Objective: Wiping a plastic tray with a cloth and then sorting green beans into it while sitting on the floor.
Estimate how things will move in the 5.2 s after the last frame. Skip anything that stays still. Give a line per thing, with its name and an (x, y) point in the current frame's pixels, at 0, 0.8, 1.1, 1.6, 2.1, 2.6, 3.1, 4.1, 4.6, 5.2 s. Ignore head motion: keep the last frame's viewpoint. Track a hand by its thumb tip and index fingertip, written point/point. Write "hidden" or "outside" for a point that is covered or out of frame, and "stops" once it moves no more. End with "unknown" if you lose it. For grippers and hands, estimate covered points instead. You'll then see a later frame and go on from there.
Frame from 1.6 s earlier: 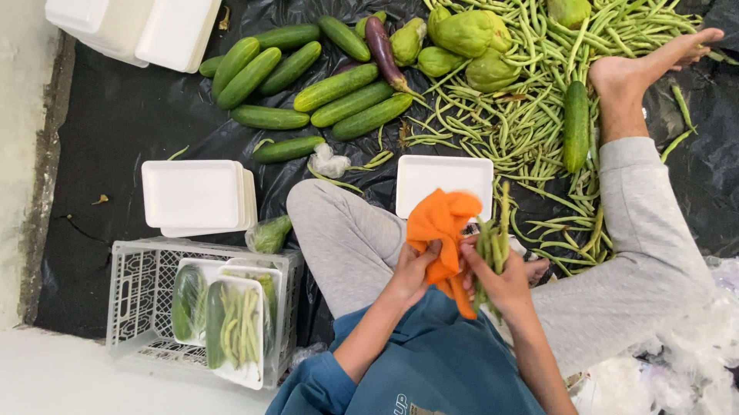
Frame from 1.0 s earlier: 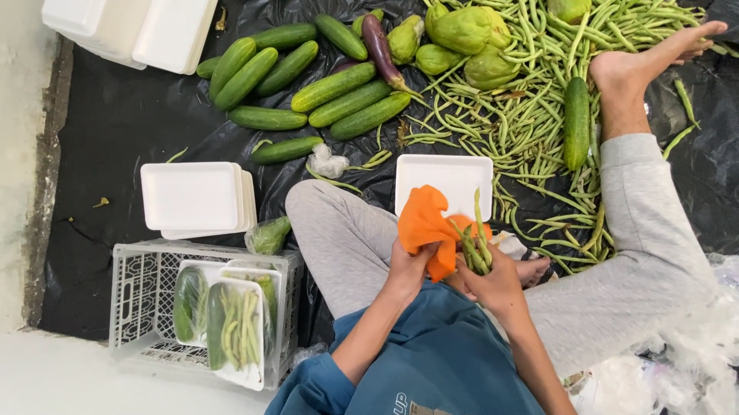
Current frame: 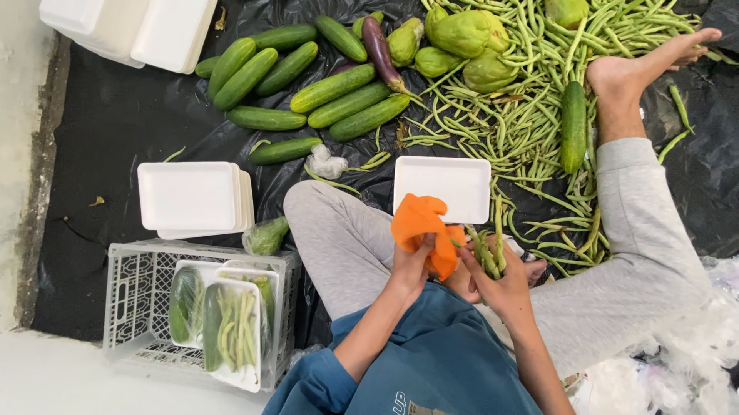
orange cloth: (425, 232) (449, 245) (451, 245) (378, 215) (455, 267) (434, 277) (448, 247) (440, 250) (438, 249) (463, 264)
bunch of green beans: (490, 251) (484, 251) (478, 253) (486, 270) (493, 257) (635, 240) (467, 258) (473, 262) (498, 262) (517, 249)
left hand: (435, 236)/(431, 222) (412, 225)/(451, 224) (427, 229)/(457, 231) (449, 249)/(469, 251) (458, 273)/(469, 276) (439, 284)/(448, 277) (472, 273)/(481, 262) (476, 287)/(488, 266) (443, 281)/(460, 254) (449, 265)/(470, 243)
right hand: (463, 254)/(465, 252) (452, 265)/(461, 248) (455, 269)/(460, 259) (468, 283)/(470, 274) (477, 274)/(477, 266) (605, 221)/(597, 227) (451, 264)/(459, 274) (452, 269)/(459, 278) (473, 280)/(475, 275) (488, 254)/(490, 277)

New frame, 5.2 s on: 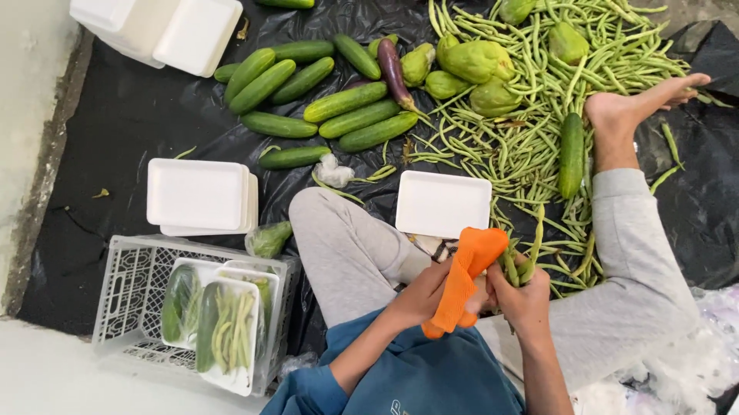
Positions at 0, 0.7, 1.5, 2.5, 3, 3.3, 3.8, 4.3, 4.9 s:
orange cloth: (465, 274) (437, 240) (417, 244) (383, 248) (390, 243) (441, 251) (426, 247) (428, 254) (409, 232)
bunch of green beans: (518, 262) (475, 271) (509, 273) (475, 227) (508, 250) (475, 253) (457, 257) (463, 247) (453, 278)
left hand: (451, 274)/(472, 255) (421, 249)/(437, 242) (397, 241)/(409, 234) (359, 242)/(379, 237) (366, 239)/(388, 234) (410, 246)/(430, 240) (418, 253)/(435, 244) (432, 263)/(445, 249) (426, 243)/(435, 225)
right hand: (490, 265)/(492, 288) (446, 277)/(451, 295) (476, 272)/(476, 284) (468, 228)/(472, 235) (503, 225)/(499, 239) (458, 253)/(469, 253) (448, 257)/(447, 260) (447, 248)/(449, 258) (426, 289)/(445, 274)

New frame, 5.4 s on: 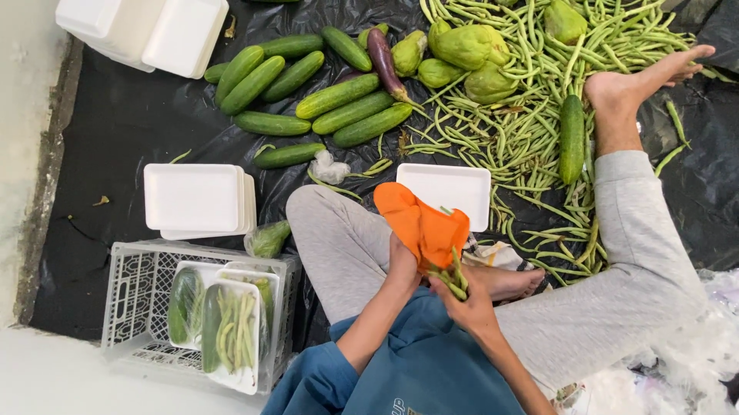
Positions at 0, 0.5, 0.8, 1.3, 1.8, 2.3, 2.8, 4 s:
orange cloth: (424, 225) (411, 227) (405, 223) (411, 235) (453, 271) (480, 284) (430, 226) (421, 227)
bunch of green beans: (453, 277) (448, 279) (454, 282) (489, 266) (495, 251) (584, 244) (529, 257) (447, 257)
left hand: (444, 252)/(449, 226) (453, 258)/(456, 228) (457, 263)/(458, 229) (459, 283)/(460, 244) (455, 263)/(466, 269) (461, 268)/(460, 276) (390, 230)/(417, 221) (428, 235)/(446, 231)
right hand: (432, 278)/(439, 288) (431, 278)/(435, 294) (444, 296)/(444, 284) (470, 275)/(469, 265) (470, 258)/(488, 271) (545, 244)/(555, 261) (498, 254)/(514, 251) (432, 260)/(437, 273)

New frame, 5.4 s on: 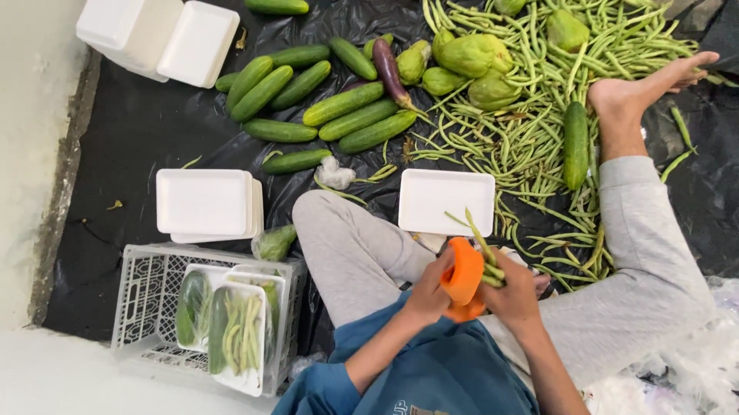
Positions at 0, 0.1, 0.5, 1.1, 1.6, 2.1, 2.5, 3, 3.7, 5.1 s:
orange cloth: (463, 278) (463, 279) (473, 276) (443, 262) (435, 235) (443, 238) (450, 243) (446, 244) (418, 233) (450, 278)
bunch of green beans: (487, 264) (493, 262) (549, 238) (611, 240) (458, 265) (481, 278) (490, 286) (465, 271) (472, 292) (492, 253)
left hand: (457, 272)/(473, 278) (457, 271)/(471, 277) (467, 277)/(476, 286) (411, 249)/(425, 236) (424, 252)/(438, 239) (437, 256)/(448, 243) (448, 260)/(457, 245) (437, 249)/(447, 251) (398, 226)/(409, 215) (454, 272)/(455, 281)
right hand: (470, 271)/(475, 265) (475, 266)/(481, 265) (529, 233)/(530, 246) (587, 221)/(578, 232) (441, 262)/(449, 274) (470, 260)/(462, 278) (477, 274)/(467, 282) (449, 272)/(449, 279) (466, 307)/(461, 295) (469, 251)/(475, 256)

